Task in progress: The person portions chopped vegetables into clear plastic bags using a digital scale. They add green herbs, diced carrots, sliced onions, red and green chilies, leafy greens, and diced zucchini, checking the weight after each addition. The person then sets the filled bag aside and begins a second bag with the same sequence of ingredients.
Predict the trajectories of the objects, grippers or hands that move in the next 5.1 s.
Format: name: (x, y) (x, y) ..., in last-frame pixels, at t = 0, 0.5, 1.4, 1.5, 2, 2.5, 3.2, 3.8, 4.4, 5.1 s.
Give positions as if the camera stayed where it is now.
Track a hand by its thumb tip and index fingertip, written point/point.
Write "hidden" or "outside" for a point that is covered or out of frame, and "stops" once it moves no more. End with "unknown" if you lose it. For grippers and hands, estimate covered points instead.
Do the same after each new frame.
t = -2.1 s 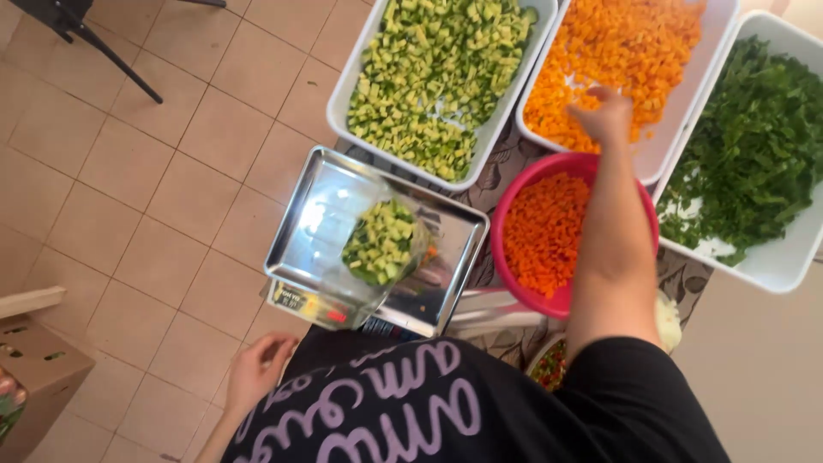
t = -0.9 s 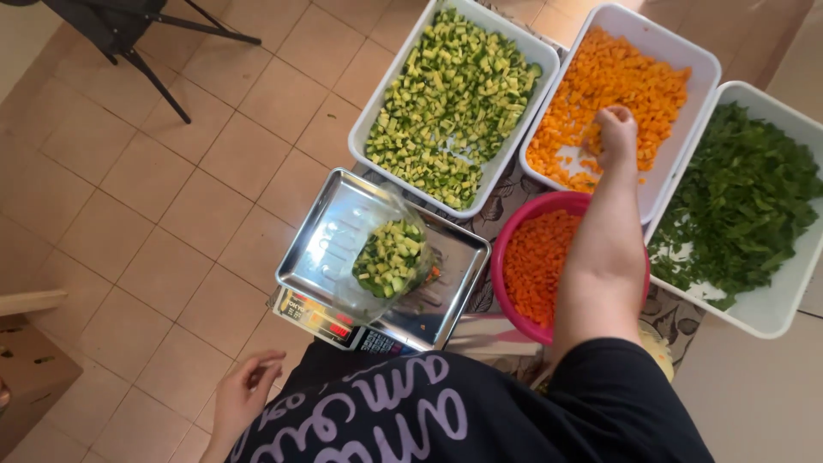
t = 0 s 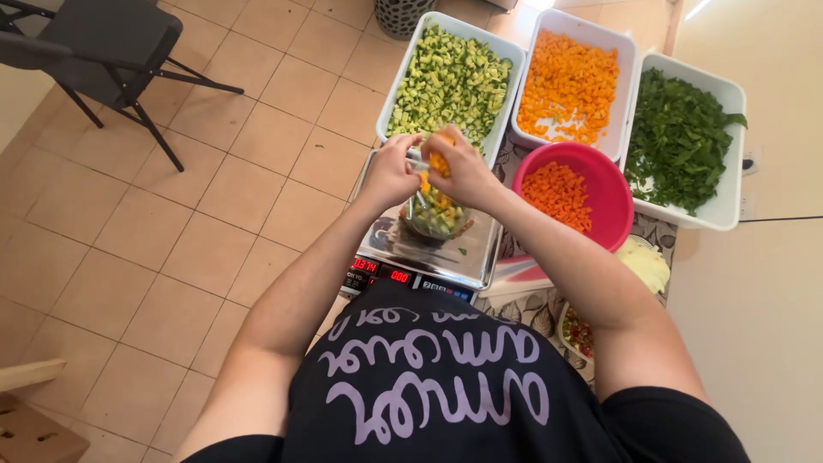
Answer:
left hand: (410, 177)/(426, 139) (403, 193)/(407, 163) (315, 262)/(319, 256) (315, 261)/(320, 255) (333, 301)/(330, 268) (347, 320)/(345, 310) (346, 301)/(347, 284) (301, 303)/(304, 286) (275, 312)/(281, 297) (308, 278)/(315, 269)
right hand: (433, 171)/(427, 155) (449, 196)/(440, 188) (465, 189)/(433, 175) (465, 172)/(443, 162) (549, 129)/(551, 118) (517, 142)/(527, 125) (550, 77)/(548, 67) (462, 188)/(454, 165) (468, 162)/(468, 156) (472, 147)/(470, 146)

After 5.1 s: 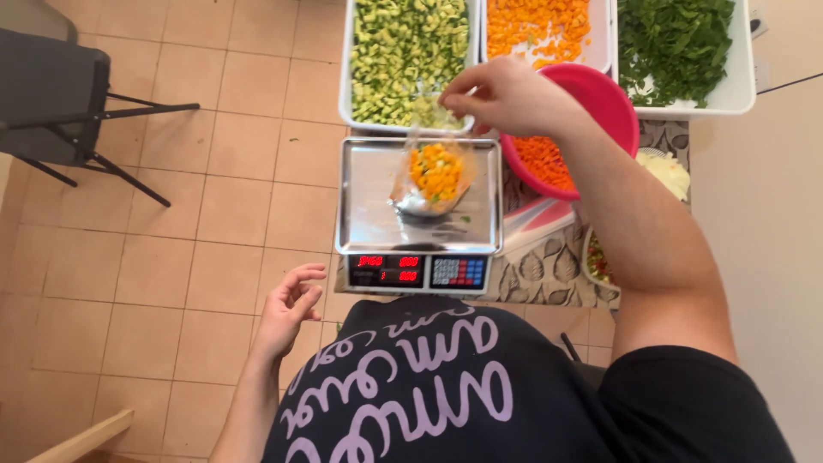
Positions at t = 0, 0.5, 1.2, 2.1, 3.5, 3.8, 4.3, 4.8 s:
clear plastic bag of mixed vegetables: (433, 174) (433, 174) (433, 174) (411, 173) (555, 256) (686, 176) (756, 125) (680, 127)
bowl of sliced onions: (664, 175) (664, 175) (664, 175) (664, 175) (664, 175) (664, 175) (620, 170) (610, 181)
plastic bag of green and yellow vegetables: hidden hidden hidden (536, 430) (563, 427) (587, 395) stops
left hand: (319, 294)/(324, 281) (348, 303)/(342, 285) (340, 288)/(337, 281) (422, 174)/(385, 111) (578, 226)/(566, 212) (727, 157)/(723, 142) (778, 113)/(763, 107) (691, 114)/(684, 101)
right hand: (451, 109)/(448, 107) (481, 132)/(481, 130) (504, 102)/(505, 102) (547, 417)/(554, 414) (619, 454)/(617, 446) (666, 290)/(655, 283) (653, 163)/(631, 169) (638, 175)/(622, 189)

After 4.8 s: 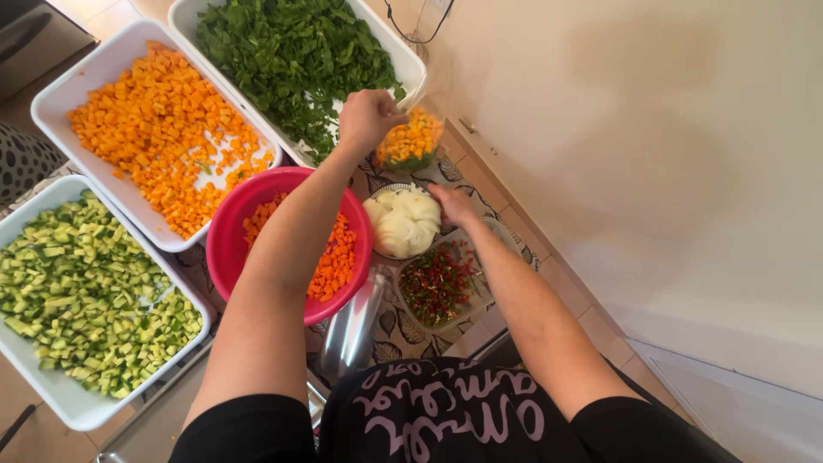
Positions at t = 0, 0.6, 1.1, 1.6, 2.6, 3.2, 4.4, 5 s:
clear plastic bag of mixed vegetables: (410, 136) (400, 157) (385, 196) stops
clear plastic bag for diced carrots: hidden hidden hidden hidden (330, 285) (475, 400) (609, 406) (554, 392)
clear container of chopped chilies: (444, 280) (445, 290) (439, 329) stops
bowl of sliced onions: (403, 221) (386, 262) stops
stack of clear plastic bags: (352, 324) (352, 324) (338, 284) (348, 286) (342, 367) stops
left hand: (406, 122)/(389, 118) (368, 147)/(346, 123) (344, 304)/(344, 296) (351, 306)/(352, 305) (327, 304)/(327, 303) (442, 432)/(437, 429) (626, 441)/(590, 428) (528, 412)/(519, 403)
right hand: (426, 185)/(430, 196) (465, 231)/(469, 215) (564, 361)/(559, 357) (548, 374)/(546, 367) (516, 373)/(513, 362) (501, 371)/(491, 362) (593, 459)/(622, 429) (591, 396)/(597, 378)

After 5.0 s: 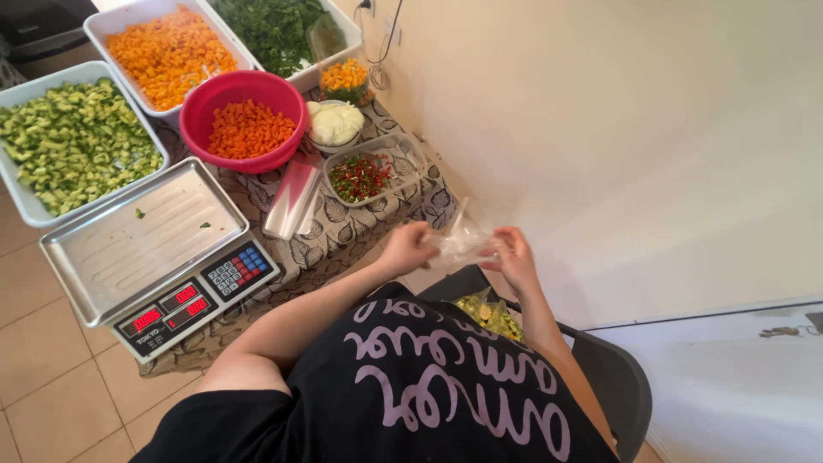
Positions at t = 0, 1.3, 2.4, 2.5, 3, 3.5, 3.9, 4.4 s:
clear plastic bag for diced carrots: (460, 238) (310, 275) outside outside outside (76, 214) (69, 190) (107, 182)
left hand: (439, 255)/(432, 245) (292, 298)/(308, 282) (42, 282)/outside (44, 306)/outside (46, 325)/outside (108, 267)/(87, 209) (89, 241)/(56, 202) (127, 239)/(78, 218)
right hand: (489, 240)/(495, 230) (315, 266)/(315, 262) (259, 240)/(248, 237) (257, 248)/(249, 243) (216, 226)/(206, 225) (119, 228)/(114, 234) (283, 172)/(281, 148) (291, 187)/(266, 166)

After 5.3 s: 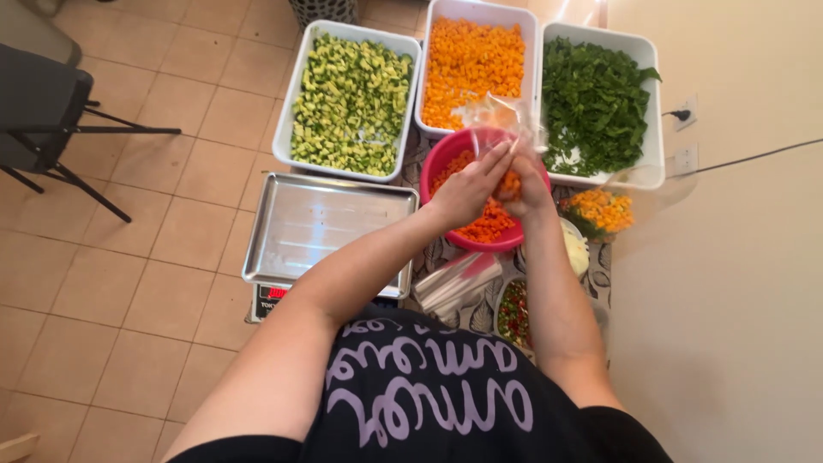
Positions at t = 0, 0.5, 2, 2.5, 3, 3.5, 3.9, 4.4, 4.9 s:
clear plastic bag for diced carrots: (502, 132) (443, 139) (362, 227) (359, 234) (371, 229) (344, 235) (349, 234) (350, 233) (348, 217)
handful of diced carrots: (509, 183) (439, 138) (350, 234) hidden hidden hidden hidden hidden hidden
left hand: (480, 188)/(511, 152) (425, 153)/(426, 112) (296, 275)/(278, 232) (321, 273)/(339, 249) (347, 241)/(354, 240) (330, 240)/(325, 241) (334, 245)/(334, 246) (332, 248)/(342, 242) (315, 230)/(310, 222)
right hand: (508, 160)/(505, 157) (448, 160)/(445, 152) (459, 224)/(477, 199) (488, 196)/(492, 192) (476, 159)/(472, 152) (338, 203)/(331, 193) (469, 103)/(463, 99) (436, 176)/(444, 167) (423, 189)/(427, 182)

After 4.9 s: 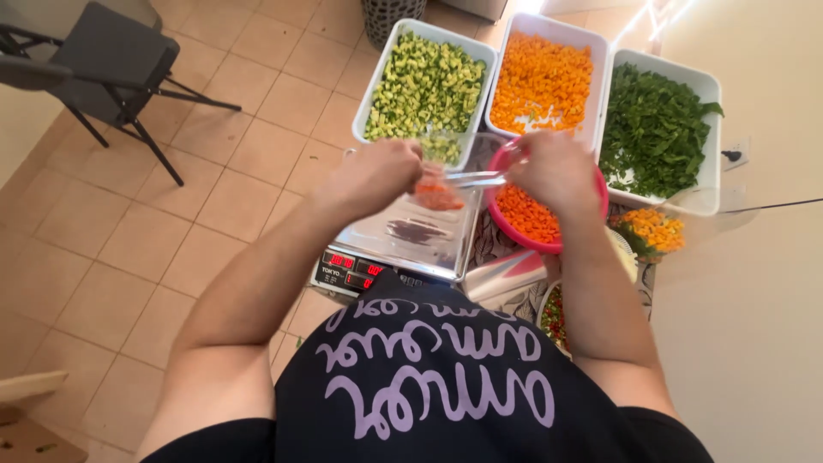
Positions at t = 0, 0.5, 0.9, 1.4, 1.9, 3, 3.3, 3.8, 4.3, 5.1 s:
clear plastic bag for diced carrots: (444, 183) (415, 204) (416, 206) (445, 205) (437, 217) (416, 208) (421, 207) (388, 216) stops
clear container of chopped chilies: (554, 316) (554, 316) (554, 316) (554, 316) (554, 316) (554, 316) (554, 316) (554, 316) (659, 345) (739, 333)
stack of clear plastic bags: (504, 277) (504, 277) (504, 277) (504, 277) (504, 277) (504, 277) (504, 277) (504, 277) (504, 277) (549, 294)
left hand: (409, 190)/(406, 182) (392, 199)/(397, 164) (388, 225)/(351, 179) (419, 242)/(425, 185) (401, 227)/(399, 203) (391, 162)/(393, 147) (360, 177)/(395, 158) (374, 174)/(390, 157) (559, 312)/(563, 300) (541, 327)/(542, 299)
right hand: (514, 169)/(516, 164) (517, 184)/(509, 187) (456, 232)/(465, 194) (476, 222)/(480, 216) (469, 219)/(477, 187) (477, 194)/(482, 187) (475, 185)/(477, 178) (676, 351)/(671, 358) (649, 375)/(662, 371) (634, 335)/(640, 328)

